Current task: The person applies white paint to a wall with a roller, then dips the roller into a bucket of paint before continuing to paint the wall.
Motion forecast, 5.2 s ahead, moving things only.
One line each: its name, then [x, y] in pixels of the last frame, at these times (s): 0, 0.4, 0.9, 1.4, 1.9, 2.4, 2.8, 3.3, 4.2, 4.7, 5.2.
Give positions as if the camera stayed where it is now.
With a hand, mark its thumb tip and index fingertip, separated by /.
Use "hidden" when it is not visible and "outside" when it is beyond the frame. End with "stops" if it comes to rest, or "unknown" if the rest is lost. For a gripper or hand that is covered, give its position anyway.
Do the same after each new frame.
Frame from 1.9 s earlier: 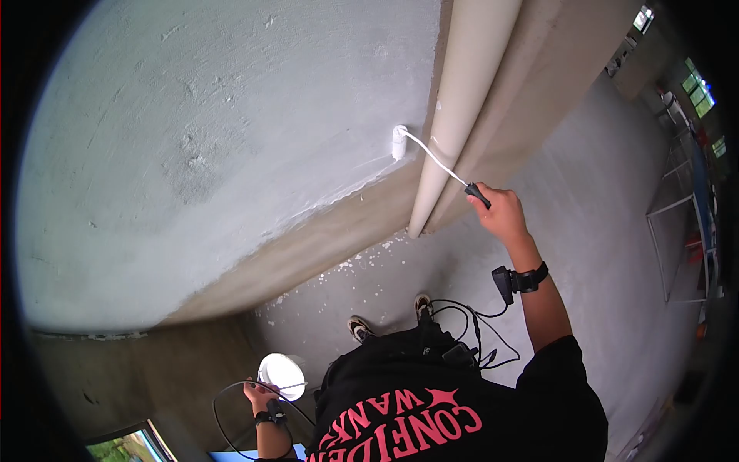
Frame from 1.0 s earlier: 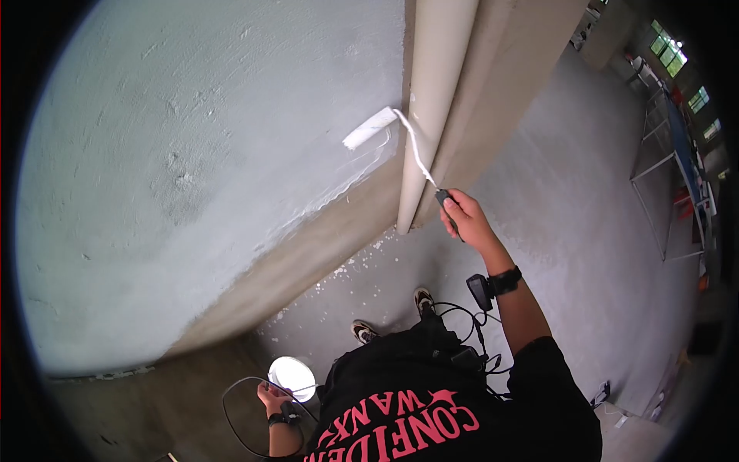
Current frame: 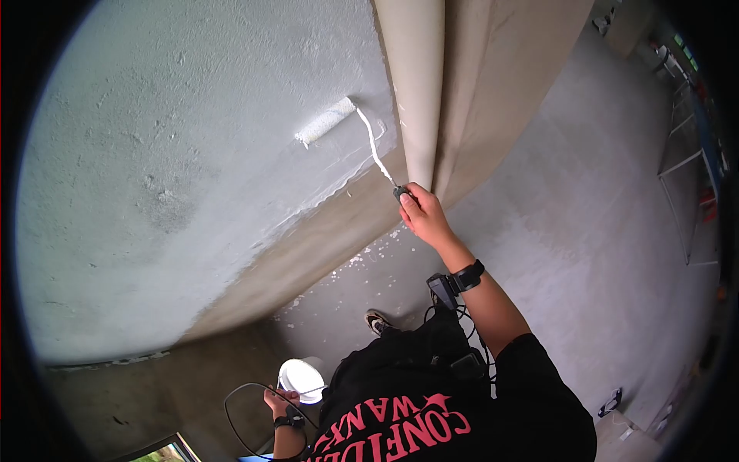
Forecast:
small paint roller with black handle: [371, 139] [370, 137] [386, 169] [371, 181] [364, 171] [375, 168] [381, 185] [382, 185] [388, 179] [380, 180] [391, 192]
white paint bucket: [301, 380] [298, 378] [299, 377] [300, 380] [305, 385] [311, 386] [315, 386] [330, 368] [360, 340] [353, 341] [359, 338]
left hand: [269, 386]/[276, 396] [266, 383]/[273, 393] [267, 383]/[275, 392] [267, 388]/[277, 396] [275, 391]/[283, 399] [281, 394]/[289, 403] [285, 396]/[292, 406] [305, 382]/[310, 390] [343, 347]/[344, 355] [337, 348]/[338, 355] [343, 347]/[345, 355]
right hand: [400, 195]/[398, 201] [398, 197]/[396, 203] [414, 217]/[416, 224] [386, 241]/[390, 244] [408, 220]/[403, 231] [414, 202]/[415, 221] [415, 215]/[418, 231] [413, 208]/[417, 223] [415, 204]/[416, 221] [412, 202]/[417, 216] [418, 216]/[422, 228]

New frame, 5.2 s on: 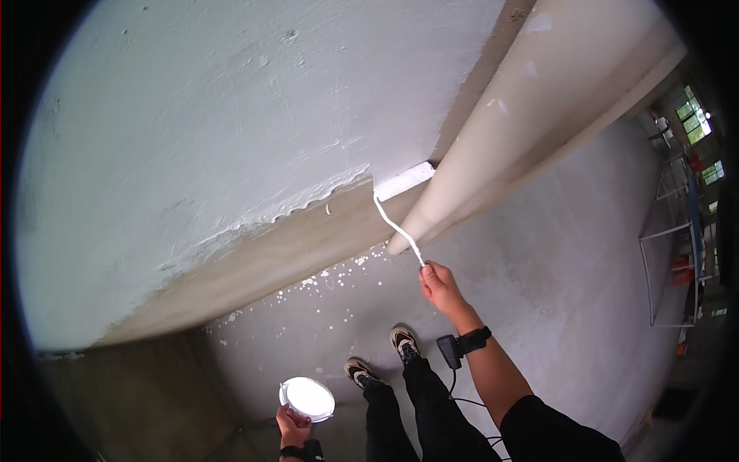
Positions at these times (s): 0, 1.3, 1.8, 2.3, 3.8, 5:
small paint roller with black handle: [389, 222] [346, 249] [233, 292] [220, 294] [357, 231] [120, 331]
white paint bucket: [307, 397] [308, 400] [303, 404] [300, 410] [310, 397] [275, 425]
left hand: [286, 406]/[288, 417] [294, 406]/[293, 417] [292, 409]/[293, 419] [287, 416]/[290, 425] [286, 404]/[293, 411] [264, 432]/[267, 434]
right hand: [424, 265]/[424, 282] [393, 288]/[409, 290] [283, 319]/[305, 316] [266, 317]/[289, 313] [420, 264]/[441, 265] [142, 342]/[155, 337]

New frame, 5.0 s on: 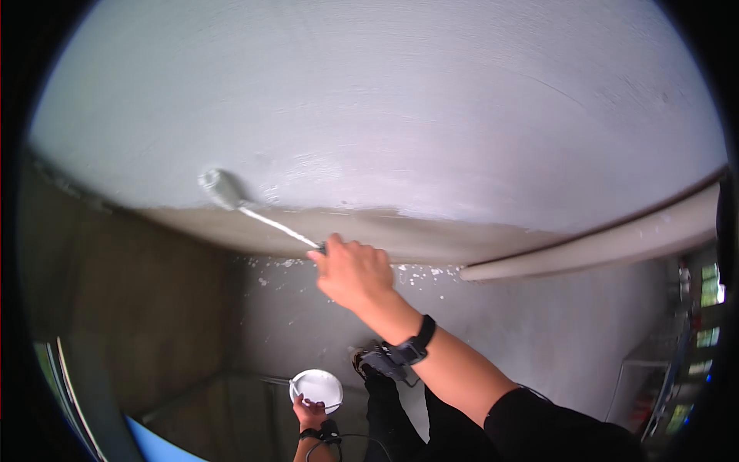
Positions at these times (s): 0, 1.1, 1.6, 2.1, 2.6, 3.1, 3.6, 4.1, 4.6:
small paint roller with black handle: [273, 224] [545, 239] [565, 232] [537, 234] [533, 233] [523, 237] [515, 235] [515, 235] [538, 241]
white paint bucket: [316, 390] [351, 380] [403, 361] [419, 363] [414, 371] [406, 368] [407, 368] [405, 367] [394, 369]
left hand: [300, 394]/[302, 397] [325, 379]/[332, 387] [378, 364]/[384, 375] [398, 366]/[403, 378] [392, 376]/[398, 386] [383, 374]/[390, 385] [386, 373]/[391, 383] [384, 373]/[391, 385] [374, 375]/[380, 384]
right hand: [317, 254]/[337, 257] [567, 276]/[571, 281] [582, 264]/[582, 272] [548, 271]/[545, 283] [547, 269]/[543, 280] [535, 271]/[528, 282] [531, 270]/[527, 281] [531, 271]/[527, 281] [548, 274]/[552, 279]

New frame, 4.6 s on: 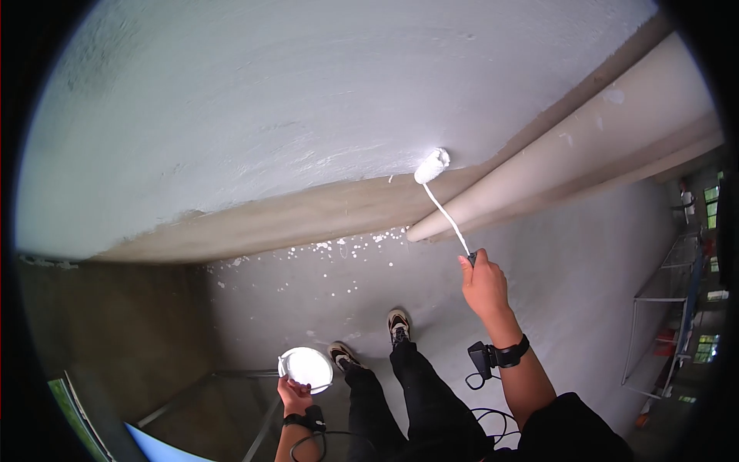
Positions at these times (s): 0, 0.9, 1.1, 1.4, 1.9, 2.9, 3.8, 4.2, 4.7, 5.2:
small paint roller with black handle: [443, 211] [436, 216] [443, 228] [448, 251] [454, 252] [403, 261] [331, 279] [324, 252] [372, 214] [455, 190]
white paint bucket: [306, 370] [298, 370] [293, 370] [284, 377] [282, 387] [257, 414] outside stops
left hand: [285, 375]/[289, 386] [280, 375]/[286, 385] [273, 376]/[283, 384] [256, 384]/[268, 393] [257, 397]/[270, 399] [227, 458]/[241, 446] unknown
right hand: [462, 260]/[476, 264] [462, 251]/[470, 255] [470, 266]/[473, 275] [472, 299]/[481, 303] [473, 285]/[471, 290] [433, 301]/[438, 301] [381, 314]/[390, 313] [370, 305]/[375, 301] [405, 273]/[416, 265] [489, 229]/[497, 226]

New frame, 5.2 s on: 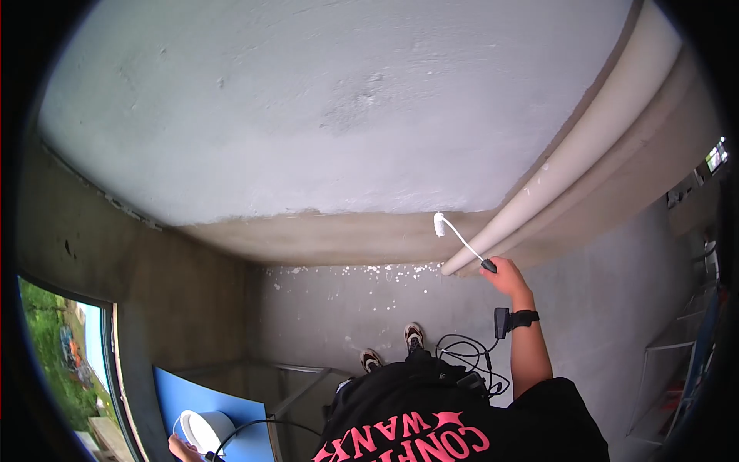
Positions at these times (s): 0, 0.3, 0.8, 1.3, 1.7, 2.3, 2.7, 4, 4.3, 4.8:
small paint roller with black handle: [463, 240] [472, 228] [448, 221] [388, 223] [323, 229] [289, 230] [329, 229] [303, 230] [262, 232] [286, 230]
left hand: [173, 434]/[180, 432] [174, 433]/[180, 433] [182, 437]/[188, 438] [170, 422]/[162, 428] [178, 431]/[162, 429] [159, 375]/[158, 368] [321, 277]/[326, 278] [331, 251]/[332, 257] [286, 248]/[291, 254] [311, 251]/[313, 258]
right hand: [482, 269]/[491, 268] [487, 266]/[494, 266] [470, 256]/[475, 255] [413, 255]/[422, 251] [343, 257]/[352, 253] [307, 256]/[318, 254] [351, 260]/[357, 252] [325, 261]/[330, 249] [283, 260]/[285, 247] [306, 261]/[309, 249]

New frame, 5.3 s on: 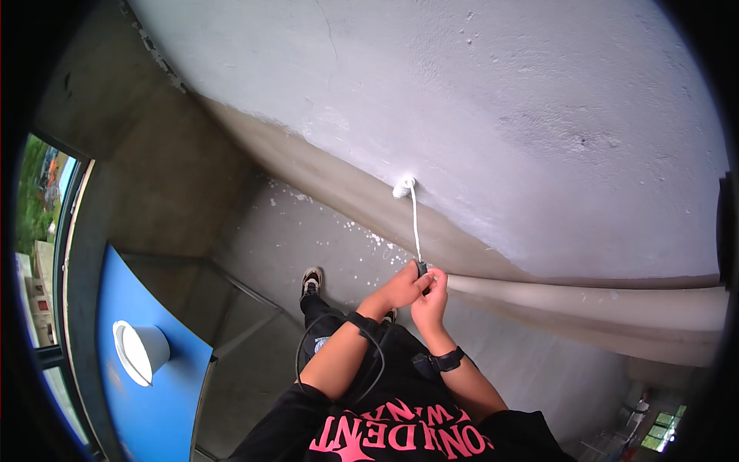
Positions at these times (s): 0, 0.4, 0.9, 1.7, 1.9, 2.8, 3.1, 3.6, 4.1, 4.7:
small paint roller with black handle: [416, 222] [375, 197] [279, 143] [404, 211] [436, 233] [530, 296] [511, 285] [491, 262] [509, 256] [569, 236]
left hand: [433, 274]/[420, 274] [397, 244]/[389, 250] [299, 173]/[300, 181] [426, 258]/[421, 263] [454, 281]/[446, 282] [507, 335]/[495, 328] [493, 330]/[484, 336] [477, 296]/[476, 310] [490, 297]/[487, 306] [544, 295]/[534, 300]
right hand: [416, 282]/[429, 270] [382, 254]/[394, 242] [293, 187]/[302, 174] [418, 266]/[429, 256] [445, 286]/[455, 278] [494, 330]/[503, 329] [483, 331]/[484, 325] [473, 306]/[461, 303] [485, 312]/[480, 298] [533, 306]/[523, 290]

